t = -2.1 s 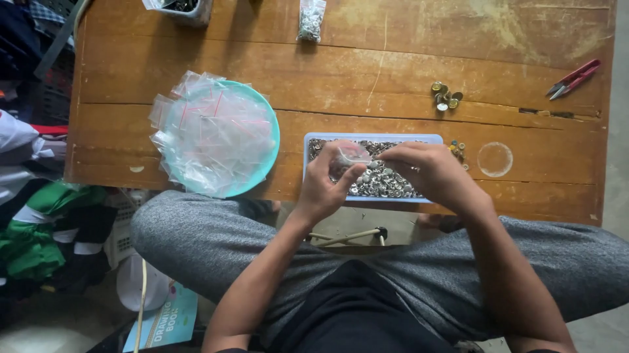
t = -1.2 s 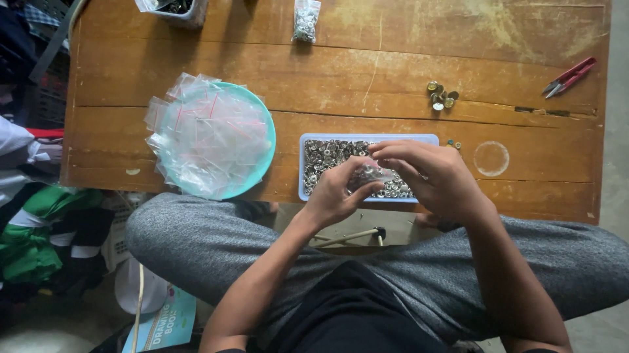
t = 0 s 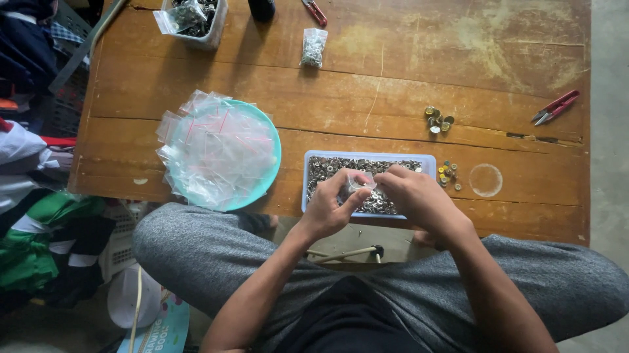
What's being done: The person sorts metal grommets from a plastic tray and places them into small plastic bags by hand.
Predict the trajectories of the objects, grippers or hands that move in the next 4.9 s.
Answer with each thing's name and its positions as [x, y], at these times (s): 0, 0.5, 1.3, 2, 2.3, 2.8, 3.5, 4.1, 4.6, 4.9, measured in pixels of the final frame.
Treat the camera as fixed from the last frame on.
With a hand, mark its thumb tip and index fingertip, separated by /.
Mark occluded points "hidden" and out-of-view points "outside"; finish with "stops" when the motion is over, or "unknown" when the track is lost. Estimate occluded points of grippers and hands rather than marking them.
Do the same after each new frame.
small clear zip bag of grommets: [358, 183] [359, 184] [364, 188] [362, 189] [352, 182] [353, 183] [362, 188] [362, 186] [308, 164] [319, 167]
left hand: [372, 192]/[369, 183] [373, 192]/[365, 185] [380, 196]/[373, 185] [375, 200]/[376, 178] [369, 187]/[369, 173] [371, 186]/[367, 177] [379, 195]/[371, 183] [376, 192]/[373, 182] [325, 160]/[318, 154] [336, 165]/[330, 159]
right hand: [384, 188]/[379, 188] [386, 184]/[377, 178] [384, 187]/[367, 178] [403, 176]/[384, 174] [388, 199]/[379, 183] [390, 189]/[379, 185] [378, 185]/[360, 175] [386, 182]/[371, 164] [336, 208]/[317, 187] [351, 213]/[350, 198]

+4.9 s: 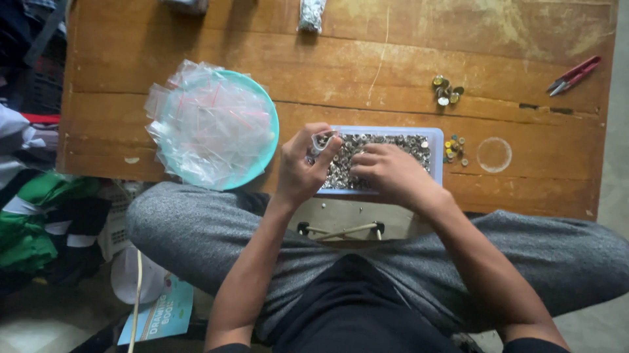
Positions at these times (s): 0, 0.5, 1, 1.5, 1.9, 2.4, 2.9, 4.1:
small clear zip bag of grommets: [321, 143] [341, 152] [343, 151] [348, 154] [351, 157] [363, 167] [363, 173] [361, 176]
left hand: [340, 141]/[333, 133] [359, 153]/[355, 143] [358, 154]/[355, 144] [364, 158]/[360, 150] [369, 160]/[364, 152] [380, 175]/[373, 161] [387, 180]/[382, 168] [378, 174]/[379, 172]
right hand: [355, 191]/[354, 175] [405, 170]/[398, 170] [386, 172]/[377, 167] [391, 163]/[387, 164] [391, 166]/[382, 163] [383, 165]/[380, 160] [380, 170]/[371, 164] [381, 169]/[381, 168]

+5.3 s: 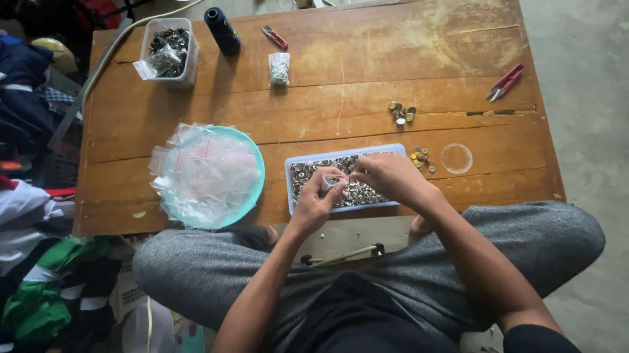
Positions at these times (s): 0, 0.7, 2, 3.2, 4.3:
small clear zip bag of grommets: [332, 183] [341, 193] [329, 185] [341, 192] [341, 191]
left hand: [346, 186]/[346, 177] [364, 193]/[357, 185] [342, 180]/[344, 186] [359, 192]/[356, 189] [356, 193]/[357, 187]
right hand: [354, 178]/[362, 174] [353, 179]/[345, 169] [365, 178]/[365, 173] [352, 187]/[344, 188] [364, 192]/[360, 183]

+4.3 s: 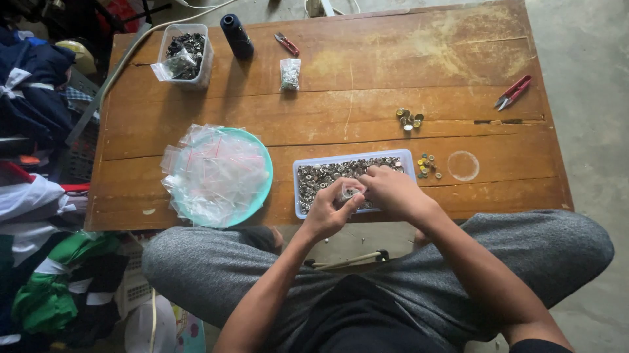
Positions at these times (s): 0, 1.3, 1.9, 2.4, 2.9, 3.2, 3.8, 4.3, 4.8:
small clear zip bag of grommets: [348, 193] [338, 190] [342, 190] [345, 193] [348, 195] [345, 195] [343, 194] [342, 192] [334, 190]
left hand: [363, 195]/[364, 189] [356, 187]/[351, 193] [362, 193]/[354, 182] [366, 202]/[353, 195] [368, 207]/[358, 185] [360, 201]/[356, 191] [362, 197]/[356, 193] [363, 196]/[360, 192] [354, 188]/[352, 188]
right hand: [370, 196]/[367, 187] [368, 185]/[366, 180] [367, 175]/[361, 177] [355, 185]/[348, 183] [360, 182]/[350, 184] [359, 185]/[350, 185] [359, 181]/[351, 183] [360, 167]/[353, 167] [363, 188]/[364, 177]

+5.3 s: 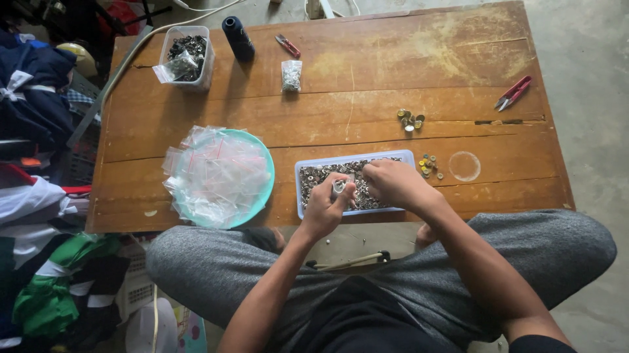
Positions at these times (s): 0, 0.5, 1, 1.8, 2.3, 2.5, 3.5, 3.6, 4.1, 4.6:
small clear zip bag of grommets: [339, 188] [341, 190] [343, 189] [346, 194] [346, 194] [347, 193] [347, 199] [348, 198] [341, 186] [335, 186]
left hand: [355, 185]/[355, 187] [360, 188]/[356, 192] [363, 191]/[355, 187] [367, 198]/[357, 191] [359, 198]/[360, 187] [367, 201]/[361, 188] [370, 205]/[364, 201] [368, 198]/[361, 199] [358, 189]/[357, 177] [357, 186]/[349, 182]
right hand: [373, 186]/[369, 179] [370, 176]/[367, 173] [368, 174]/[360, 172] [358, 190]/[349, 187] [361, 192]/[356, 193] [362, 187]/[360, 189] [358, 193]/[362, 191] [360, 191]/[363, 192] [381, 174]/[380, 164] [372, 186]/[367, 181]

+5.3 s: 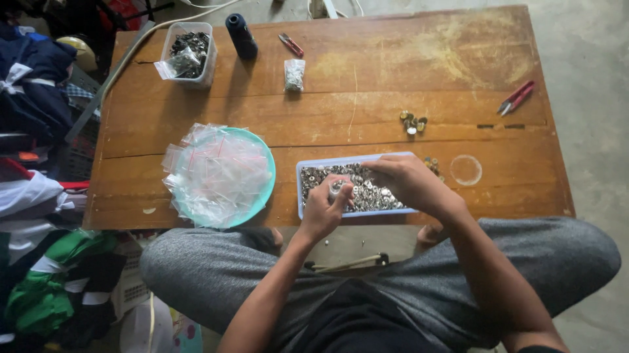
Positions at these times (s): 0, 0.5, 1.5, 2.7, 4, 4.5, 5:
small clear zip bag of grommets: [336, 189] [348, 196] [353, 198] [327, 185] [334, 194] stops
left hand: [353, 184]/[354, 190] [366, 191]/[356, 195] [369, 213]/[367, 195] [346, 182]/[342, 181] [351, 188]/[352, 194] [344, 185]/[347, 191] [345, 185]/[348, 191]
right hand: [371, 178]/[361, 170] [362, 194]/[352, 192] [382, 183]/[377, 178] [369, 187]/[374, 182] [376, 191]/[375, 192] [373, 187]/[370, 186] [371, 187]/[367, 184]

